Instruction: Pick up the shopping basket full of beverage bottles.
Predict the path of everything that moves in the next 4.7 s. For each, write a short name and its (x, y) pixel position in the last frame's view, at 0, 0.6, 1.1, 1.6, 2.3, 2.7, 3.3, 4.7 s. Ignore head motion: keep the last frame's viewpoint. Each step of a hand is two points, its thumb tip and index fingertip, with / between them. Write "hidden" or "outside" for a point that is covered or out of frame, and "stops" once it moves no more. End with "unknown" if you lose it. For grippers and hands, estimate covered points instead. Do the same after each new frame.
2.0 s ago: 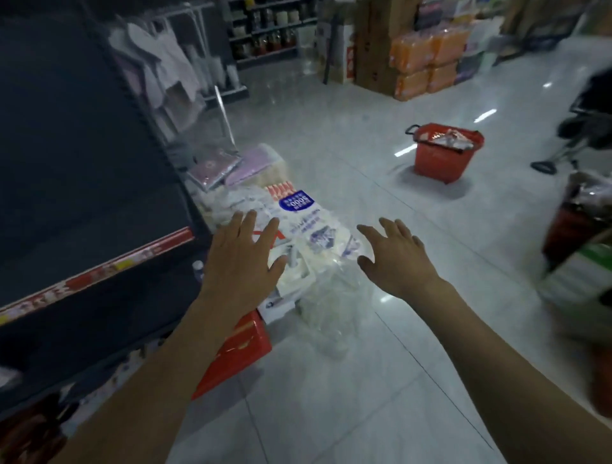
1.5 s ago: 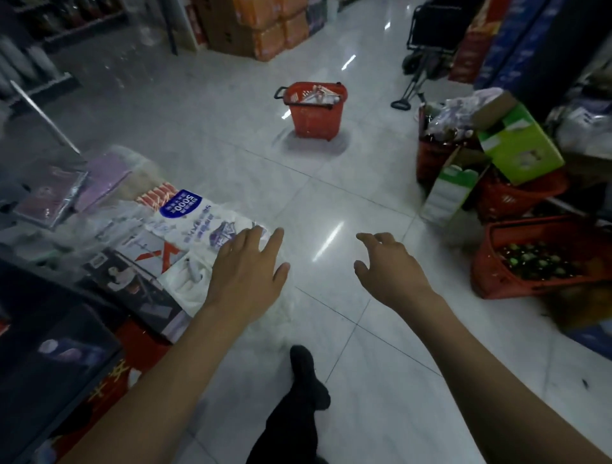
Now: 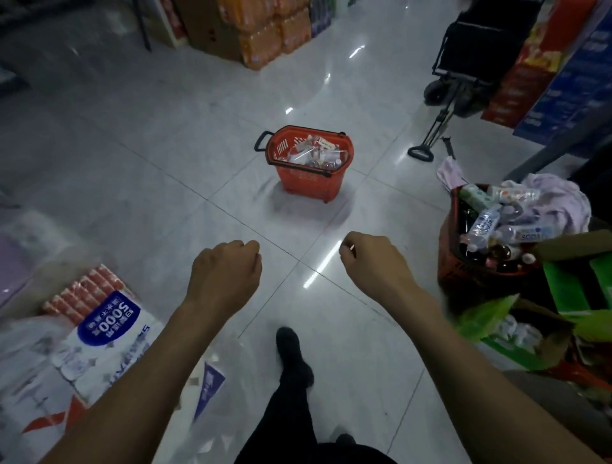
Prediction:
red shopping basket: (310, 163) (310, 163) (310, 163) (312, 165) (310, 203) (297, 193) (338, 145) (340, 440)
left hand: (253, 253)/(244, 265) (248, 115)/(242, 122) (259, 62)/(258, 65) (275, 94)/(274, 92) (278, 144)/(271, 141) (271, 107)/(265, 108) (321, 3)/(323, 9) outside
right hand: (350, 245)/(346, 253) (309, 117)/(308, 126) (305, 83)/(304, 89) (315, 99)/(322, 101) (343, 160)/(353, 163) (347, 135)/(351, 136) (354, 66)/(348, 66) (203, 374)/(202, 362)

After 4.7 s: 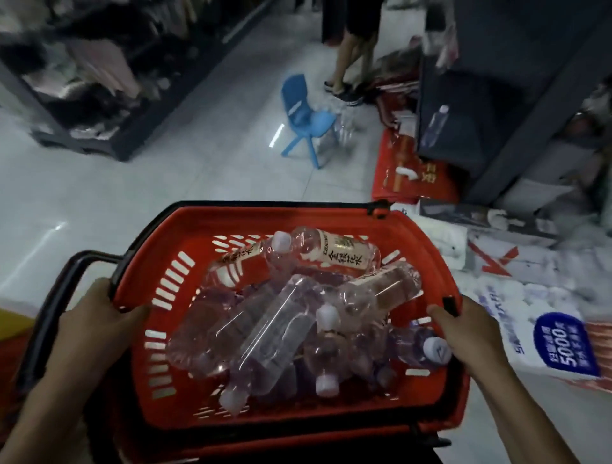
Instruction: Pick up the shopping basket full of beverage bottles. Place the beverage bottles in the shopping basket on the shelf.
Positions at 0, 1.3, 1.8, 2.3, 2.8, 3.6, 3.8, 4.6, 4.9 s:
red shopping basket: (287, 330) (348, 70) (380, 60) (378, 55) (354, 60) (341, 150) (339, 151) (343, 143) (343, 143)
clear bottle with cream label: (375, 292) (375, 292) (375, 292) (375, 292) (375, 292) (375, 292) (375, 292) (375, 292) (333, 145)
left hand: (164, 304)/(136, 294) (327, 42)/(324, 43) (385, 26)/(394, 22) (405, 31)/(417, 31) (390, 45)/(399, 45) (368, 136)/(376, 138) (366, 138)/(374, 140) (338, 132)/(337, 132) (330, 142)/(327, 142)
right hand: (429, 303)/(438, 313) (395, 93)/(390, 98) (386, 94)/(383, 102) (350, 79)/(348, 85) (321, 78)/(319, 80) (311, 162)/(308, 167) (309, 162)/(306, 166) (332, 138)/(337, 143) (323, 152)/(339, 158)

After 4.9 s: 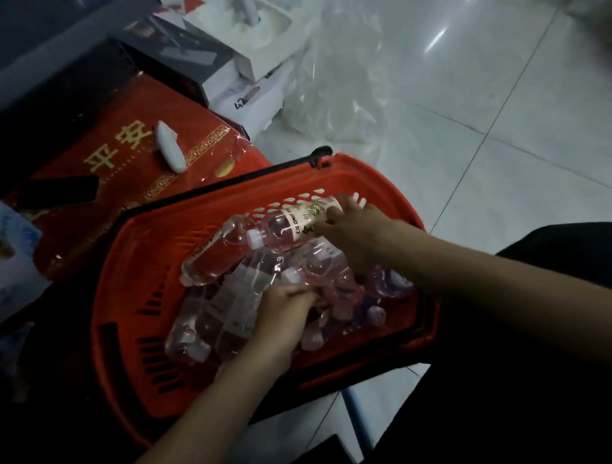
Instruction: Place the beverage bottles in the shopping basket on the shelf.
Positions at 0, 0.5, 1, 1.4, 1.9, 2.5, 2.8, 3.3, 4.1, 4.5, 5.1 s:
clear bottle with cream label: (320, 260) (258, 247) (224, 255) (219, 248) (16, 156) hidden hidden hidden hidden hidden hidden
clear bottle with cream label: (301, 222) (301, 222) (299, 232) (292, 221) outside hidden hidden hidden hidden hidden hidden
clear bottle with cream label: (247, 311) (247, 311) (247, 311) (247, 311) (247, 311) (247, 311) (247, 311) (247, 311) (247, 311) (247, 311) (239, 297)
left hand: (319, 297)/(332, 298) (264, 291)/(258, 231) (224, 273)/(236, 244) (200, 258)/(210, 238) outside unknown
right hand: (356, 277)/(312, 225) (256, 245)/(238, 228) (308, 241)/(294, 204) (289, 233)/(273, 198) outside unknown

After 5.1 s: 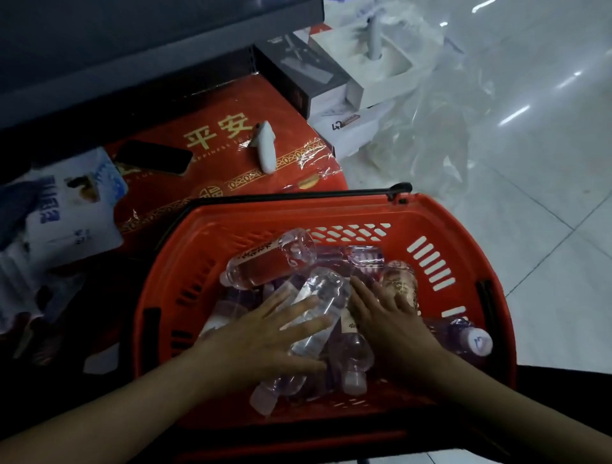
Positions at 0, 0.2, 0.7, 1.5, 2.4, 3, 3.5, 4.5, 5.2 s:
clear bottle with cream label: (308, 325) (318, 325) (259, 285) (272, 306) hidden hidden hidden hidden hidden
clear bottle with cream label: (352, 340) (352, 340) (328, 324) (324, 311) hidden hidden hidden hidden hidden
clear bottle with cream label: (261, 348) (261, 348) (261, 348) (261, 348) (261, 348) (261, 348) (261, 348) (261, 348) (300, 311)
left hand: (274, 367)/(321, 359) (288, 356)/(346, 322) (235, 231)/(264, 239) (281, 289)/(285, 274) unknown
right hand: (357, 346)/(347, 283) (345, 366)/(326, 298) (338, 340)/(310, 299) (316, 313)/(311, 293) unknown

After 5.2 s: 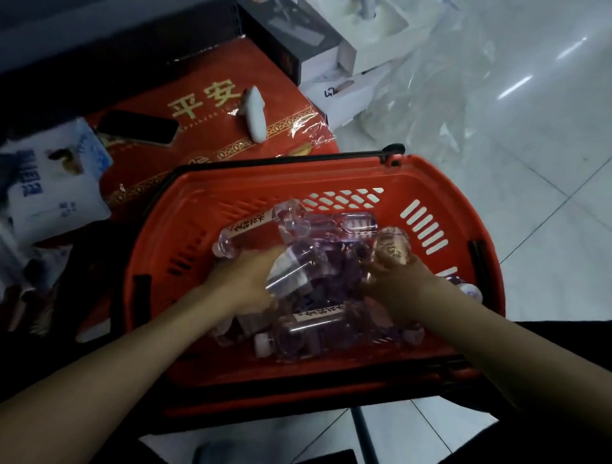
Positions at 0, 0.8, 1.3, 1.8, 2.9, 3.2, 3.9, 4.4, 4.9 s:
clear bottle with cream label: (292, 273) (276, 267) (277, 257) (303, 257) hidden hidden hidden hidden hidden
clear bottle with cream label: (390, 258) (353, 232) (360, 256) (346, 234) hidden hidden hidden hidden hidden
left hand: (282, 295)/(296, 235) (270, 269)/(271, 279) (279, 268)/(276, 255) (296, 255)/(293, 224) unknown
right hand: (386, 312)/(350, 281) (335, 201)/(335, 198) (350, 275)/(360, 218) (337, 258)/(336, 218) unknown

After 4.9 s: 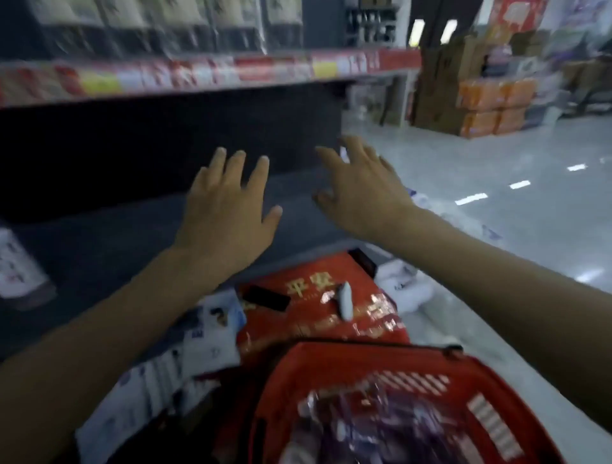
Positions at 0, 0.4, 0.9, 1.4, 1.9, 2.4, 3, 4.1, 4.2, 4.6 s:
clear bottle with cream label: (360, 410) (360, 410) (360, 394) (365, 398) (405, 424) (399, 429) (172, 113) outside stops
clear bottle with cream label: outside outside outside outside (437, 446) (419, 422) (273, 129) outside outside outside
left hand: (279, 206)/(258, 154) (339, 438)/(327, 421) (343, 376)/(343, 404) (359, 389)/(357, 407) (393, 443)/(381, 414) (383, 426)/(368, 399) (210, 151)/(202, 109) outside outside (139, 5)/outside
right hand: (315, 192)/(321, 142) (469, 409)/(463, 387) outside outside/(415, 463) (432, 444)/(426, 426) (414, 438)/(405, 407) (250, 163)/(279, 108) outside (208, 11)/outside (215, 27)/outside

